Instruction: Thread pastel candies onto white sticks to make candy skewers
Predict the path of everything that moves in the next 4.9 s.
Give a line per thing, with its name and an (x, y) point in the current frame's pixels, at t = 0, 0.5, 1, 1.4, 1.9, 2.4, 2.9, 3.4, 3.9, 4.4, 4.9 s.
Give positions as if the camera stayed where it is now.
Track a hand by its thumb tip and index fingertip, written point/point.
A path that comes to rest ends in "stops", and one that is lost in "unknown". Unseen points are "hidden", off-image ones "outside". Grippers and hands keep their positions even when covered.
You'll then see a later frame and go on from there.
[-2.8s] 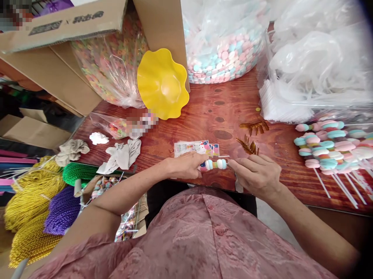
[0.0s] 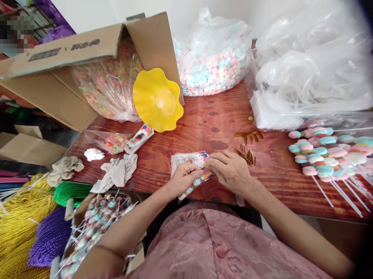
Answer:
pastel candy skewer: (196, 183) (209, 176) (216, 185) (222, 192) (222, 177) (214, 174) (209, 172) (212, 174) (207, 194) (199, 216) (214, 171)
clear printed candy wrapper: (194, 184) (208, 180) (215, 189) (221, 193) (219, 179) (213, 178) (208, 175) (209, 176) (203, 198) (195, 215) (213, 175)
gold twist tie: hidden hidden hidden hidden hidden (261, 165) (210, 166) (215, 170) (218, 181) (220, 221) hidden
left hand: (208, 172)/(203, 179) (208, 164)/(215, 166) (228, 170)/(227, 178) (230, 197)/(222, 202) (227, 178)/(219, 187) (221, 172)/(218, 181) (212, 171)/(209, 180) (215, 172)/(209, 184) (223, 188)/(216, 197) (217, 230)/(214, 222) (219, 210)/(219, 208)
right hand: (213, 165)/(210, 163) (213, 162)/(208, 165) (235, 167)/(226, 160) (235, 191)/(235, 197) (259, 164)/(256, 166) (260, 166)/(258, 171) (215, 171)/(210, 164) (218, 176)/(215, 178) (220, 189)/(219, 194) (221, 215)/(214, 219) (224, 170)/(220, 176)

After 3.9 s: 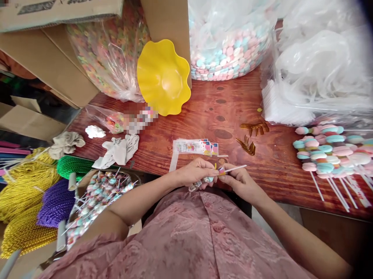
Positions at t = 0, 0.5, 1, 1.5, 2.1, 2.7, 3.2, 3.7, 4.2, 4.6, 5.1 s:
pastel candy skewer: (206, 179) (197, 197) (216, 156) (199, 157) hidden hidden hidden hidden hidden hidden hidden
clear printed candy wrapper: (202, 182) (193, 196) (215, 160) (201, 157) hidden hidden hidden hidden hidden hidden hidden
gold twist tie: (218, 167) (217, 202) hidden hidden hidden hidden hidden hidden hidden hidden hidden
pastel candy skewer: hidden hidden hidden hidden hidden hidden hidden hidden (276, 151) (223, 147) (213, 149)
left hand: (223, 174)/(215, 182) (214, 209)/(211, 203) (217, 192)/(217, 191) (203, 165)/(211, 151) unknown
right hand: (219, 175)/(217, 180) (218, 197)/(211, 201) (226, 156)/(222, 162) (203, 163)/(206, 166) (208, 180)/(204, 181) (245, 182)/(237, 180) (353, 154)/(358, 160) unknown

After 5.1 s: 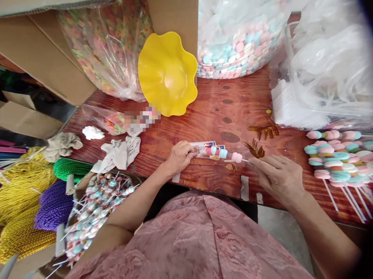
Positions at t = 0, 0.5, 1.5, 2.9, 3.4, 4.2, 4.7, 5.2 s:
pastel candy skewer: (220, 153) (215, 155) (209, 158) (224, 169) (225, 179) (220, 176) (217, 175) (209, 171)
clear printed candy wrapper: (197, 150) (198, 152) (201, 155) (223, 174) (225, 186) (218, 180) (214, 176) (206, 175)
left hand: (195, 153)/(192, 156) (197, 155)/(195, 158) (204, 156)/(203, 154) (228, 161)/(226, 166) (236, 169)/(224, 178) (221, 174)/(213, 181) (221, 175)/(218, 182) (222, 165)/(217, 169)
right hand: (255, 166)/(246, 163) (250, 161)/(242, 161) (231, 165)/(220, 162) (229, 161)/(228, 163) (234, 162)/(231, 164) (229, 171)/(220, 168) (245, 164)/(241, 167) (254, 141)/(250, 141)

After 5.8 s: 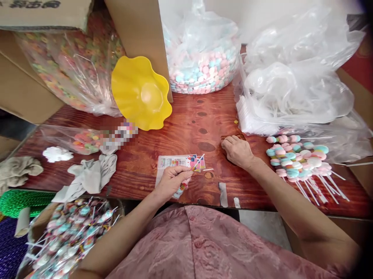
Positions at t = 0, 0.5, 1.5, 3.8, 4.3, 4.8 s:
pastel candy skewer: (184, 182) (191, 174) (191, 178) hidden hidden hidden
clear printed candy wrapper: (181, 187) (188, 180) (189, 182) hidden hidden hidden
left hand: (193, 173)/(191, 178) (198, 169)/(196, 177) (203, 170)/(196, 177) unknown
right hand: (226, 146)/(223, 148) (199, 170)/(194, 167) (235, 158)/(232, 151) unknown

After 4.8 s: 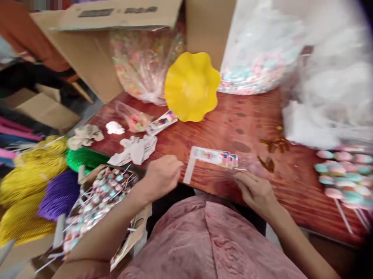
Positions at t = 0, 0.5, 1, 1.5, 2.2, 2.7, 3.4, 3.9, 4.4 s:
pastel candy skewer: hidden hidden hidden (293, 171) (276, 177) (255, 163) (261, 166) (258, 169) (245, 172)
clear printed candy wrapper: (211, 156) (214, 150) (216, 155) (215, 155) (219, 159) (219, 160) (226, 160) (230, 164) (230, 175)
left hand: (179, 170)/(179, 171) (213, 157)/(219, 153) (214, 161)/(214, 162) (216, 162)/(213, 162) (211, 160)/(211, 163) (215, 160)/(213, 160) (227, 162)/(219, 164) (234, 169)/(234, 166) (247, 192)/(246, 184)
right hand: (239, 183)/(230, 182) outside unknown

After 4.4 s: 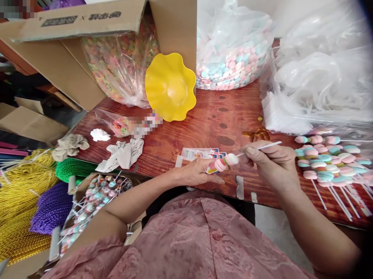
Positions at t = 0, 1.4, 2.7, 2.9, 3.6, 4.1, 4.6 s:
pastel candy skewer: (220, 164) (206, 175) (204, 161) (205, 161) (202, 167) (205, 169) (205, 162)
clear printed candy wrapper: (209, 169) (195, 183) (200, 164) (200, 164) (200, 167) (202, 170) (203, 165)
left hand: (225, 183)/(225, 175) (228, 198)/(227, 182) (210, 169)/(204, 166) unknown
right hand: (246, 151)/(243, 155) (212, 166)/(213, 174) (220, 152)/(224, 160) (221, 151)/(223, 159) (219, 163)/(220, 169) (220, 158)/(219, 162) (220, 153)/(216, 149)

